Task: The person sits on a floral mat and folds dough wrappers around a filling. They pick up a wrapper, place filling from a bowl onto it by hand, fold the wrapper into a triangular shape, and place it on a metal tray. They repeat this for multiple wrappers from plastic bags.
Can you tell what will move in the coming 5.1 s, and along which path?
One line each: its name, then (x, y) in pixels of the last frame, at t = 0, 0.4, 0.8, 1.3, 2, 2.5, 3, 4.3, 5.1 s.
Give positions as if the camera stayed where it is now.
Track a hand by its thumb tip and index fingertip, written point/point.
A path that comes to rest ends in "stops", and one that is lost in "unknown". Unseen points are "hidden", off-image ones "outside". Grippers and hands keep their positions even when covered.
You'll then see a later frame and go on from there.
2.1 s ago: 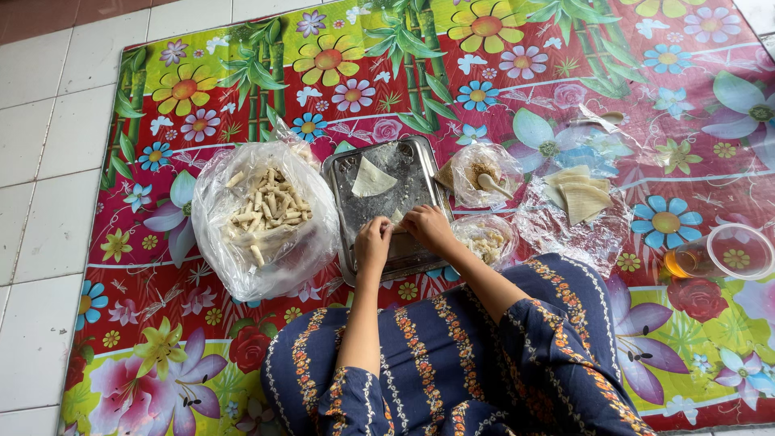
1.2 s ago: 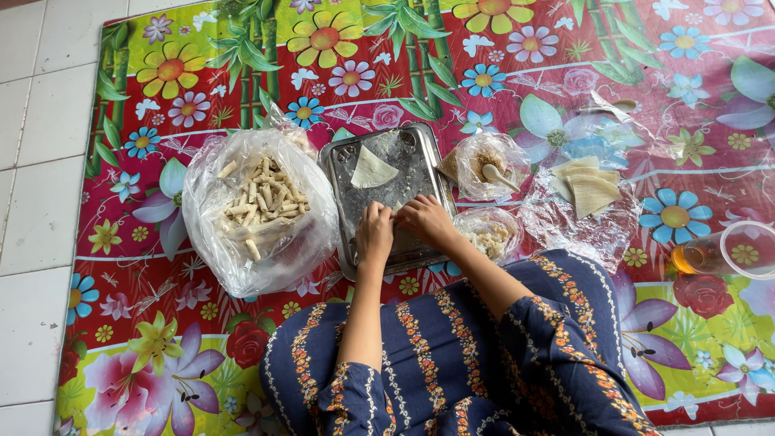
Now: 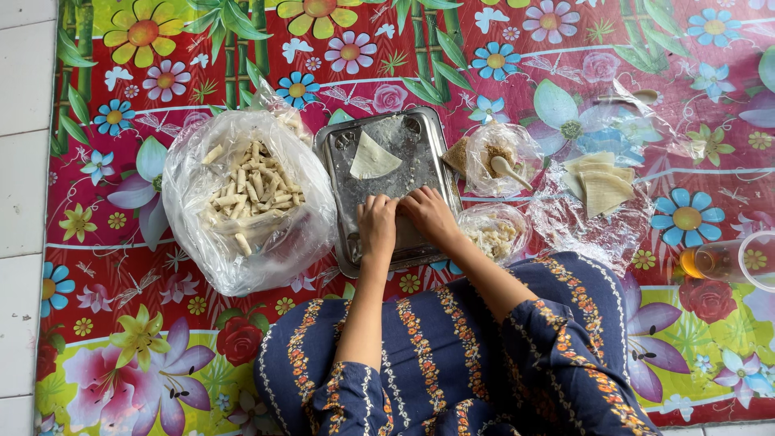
pale dough wrapper: (373, 159) (373, 159) (373, 159) (373, 159) (373, 159) (393, 167) (400, 215) (408, 211) (401, 211)
small plastic spoon: (507, 171) (507, 171) (507, 171) (502, 171) (511, 162) (511, 161) (468, 178) (507, 154) (496, 172)
left hand: (393, 204)/(396, 198) (410, 209)/(400, 191) (413, 199)/(399, 171) (313, 183)/(308, 181) (372, 194)/(363, 180) (383, 181)/(385, 167) (379, 221)/(369, 212) (398, 214)/(398, 208) (394, 220)/(392, 214)
right hand: (405, 211)/(404, 205) (439, 170)/(438, 157) (531, 157)/(531, 150) (512, 187)/(514, 178) (527, 156)/(522, 157) (543, 159)/(534, 160) (496, 168)/(487, 177) (511, 154)/(518, 141) (413, 215)/(412, 205)

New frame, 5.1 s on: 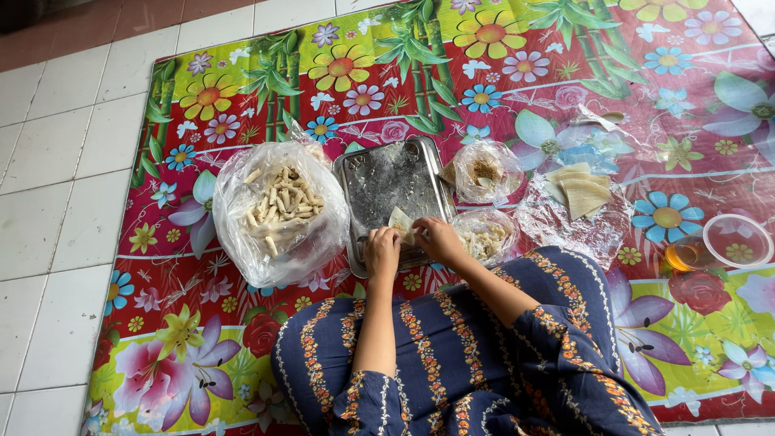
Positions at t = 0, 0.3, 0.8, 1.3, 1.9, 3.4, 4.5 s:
left hand: (399, 240)/(396, 235) (394, 233)/(391, 230) (389, 237)/(392, 230) (388, 232)/(389, 230) (388, 237)/(389, 235) (390, 232)/(390, 226) (397, 228)/(394, 214)
right hand: (415, 236)/(415, 227) (408, 244)/(405, 233) (400, 235)/(402, 231) (398, 232)/(400, 227) (400, 238)/(398, 230) (399, 230)/(398, 224) (424, 191)/(422, 179)

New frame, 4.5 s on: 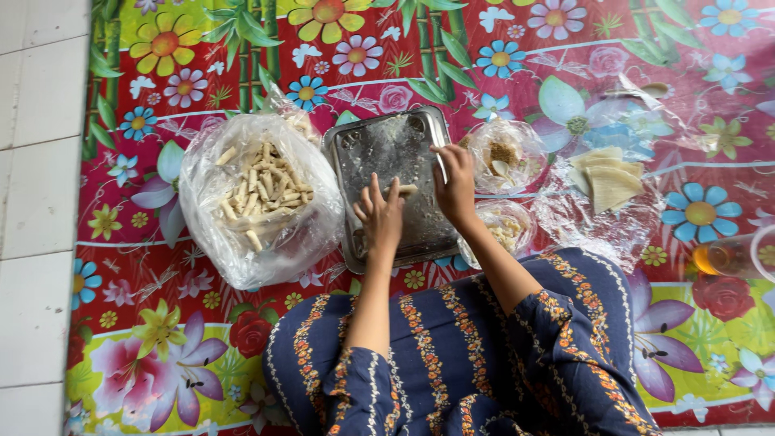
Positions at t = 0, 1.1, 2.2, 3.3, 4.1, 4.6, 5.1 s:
pale dough wrapper: (407, 190) (415, 208) hidden hidden hidden hidden hidden
triangular dough wrapper: hidden hidden hidden (569, 185) (407, 148) (388, 162) (388, 162)
left hand: (399, 199)/(397, 182) (416, 205)/(420, 201) (288, 211)/(262, 201) (369, 197)/(367, 195) (383, 212)/(384, 205) (373, 201)/(368, 194) (377, 202)/(375, 202)
right hand: (434, 161)/(433, 148) (466, 239)/(425, 213) (492, 205)/(483, 184) (578, 177)/(577, 172) (416, 148)/(420, 147) (396, 180)/(393, 166) (402, 197)/(404, 192)

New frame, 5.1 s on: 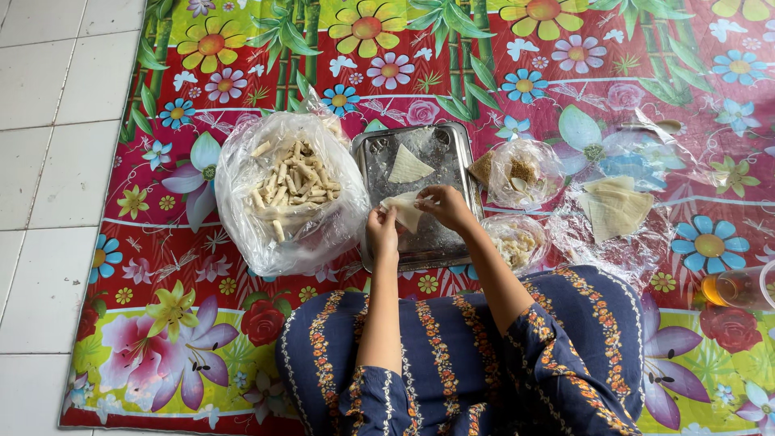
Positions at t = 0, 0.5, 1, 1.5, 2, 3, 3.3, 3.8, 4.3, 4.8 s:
triangular dough wrapper: (404, 211) (401, 213) (404, 211) (409, 205) (419, 206) (426, 214) stops
triangular dough wrapper: hidden (402, 178) (410, 183) (416, 191) stops
left hand: (392, 207)/(390, 207) (396, 209)/(393, 206) (398, 209)/(394, 206) (396, 207)/(395, 202) (406, 218)/(408, 213) (407, 220)/(413, 214) (407, 221)/(413, 215) (412, 223)/(407, 216) (420, 225)/(405, 203) (421, 225)/(409, 206)
right hand: (418, 204)/(420, 199) (414, 180)/(414, 177) (438, 193)/(427, 190) (430, 196)/(419, 176) (435, 218)/(429, 209) (517, 246)/(515, 241) (518, 250)/(524, 246) (429, 208)/(427, 208) (420, 206)/(430, 191) (420, 202)/(434, 169)

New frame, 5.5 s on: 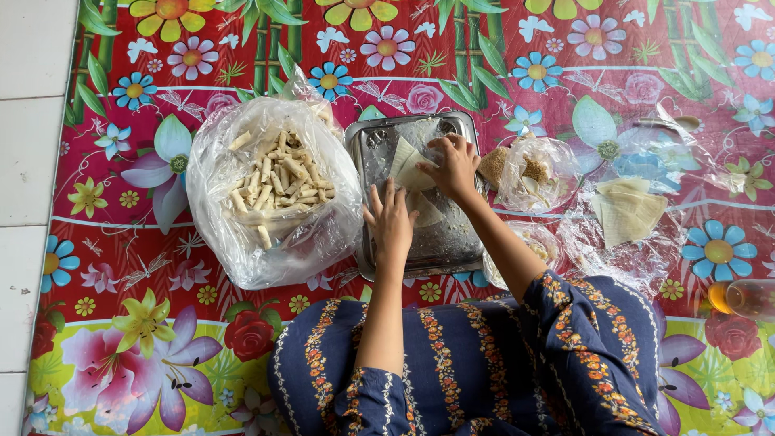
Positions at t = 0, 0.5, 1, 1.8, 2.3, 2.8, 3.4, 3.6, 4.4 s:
triangular dough wrapper: (415, 174) (421, 164) (458, 178) (462, 226) (454, 231) (444, 218) (463, 234) (452, 235) (448, 235)
left hand: (416, 213)/(402, 189) (420, 212)/(413, 184) (424, 214)/(414, 181) (450, 215)/(445, 204) (448, 224)/(441, 212) (434, 222)/(426, 212) (463, 221)/(457, 213) (436, 232)/(429, 222) (429, 231)/(416, 219)
right hand: (420, 170)/(432, 146) (427, 158)/(434, 149) (461, 166)/(461, 162) (461, 206)/(461, 203) (459, 220)/(460, 196) (442, 225)/(443, 218) (475, 188)/(483, 177) (462, 199)/(469, 184) (433, 216)/(455, 176)

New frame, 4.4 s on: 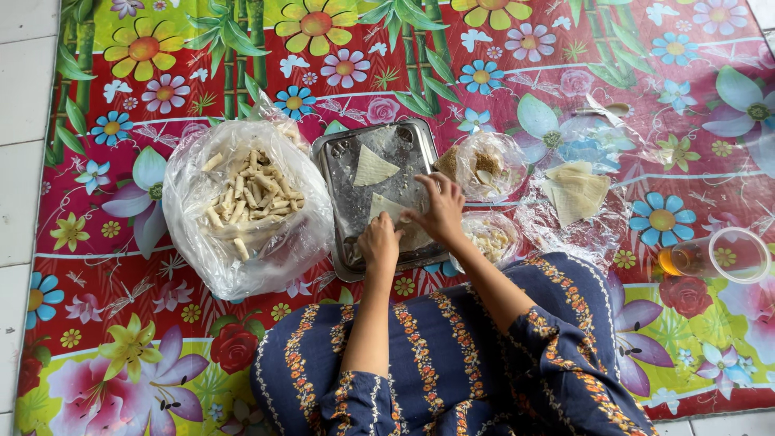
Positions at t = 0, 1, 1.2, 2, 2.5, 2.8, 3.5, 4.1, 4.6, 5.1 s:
small plastic spoon: (483, 177) (483, 177) (483, 177) (483, 177) (483, 177) (483, 177) (486, 175) (497, 149) (510, 151) (432, 222)
left hand: (401, 234)/(386, 224) (394, 227)/(397, 237) (395, 225)/(392, 223) (370, 204)/(368, 185) (377, 206)/(371, 188) (376, 205)/(369, 188) (363, 195)/(365, 182) (374, 214)/(355, 202) (390, 222)/(377, 220) (392, 224)/(381, 224)
right hand: (402, 218)/(418, 179) (393, 162)/(407, 137) (368, 156)/(384, 118) (369, 139)/(382, 95) (393, 148)/(402, 109) (407, 175)/(423, 124) (492, 187)/(500, 182) (514, 157)/(504, 150) (532, 159)/(522, 151) (456, 218)/(444, 212)

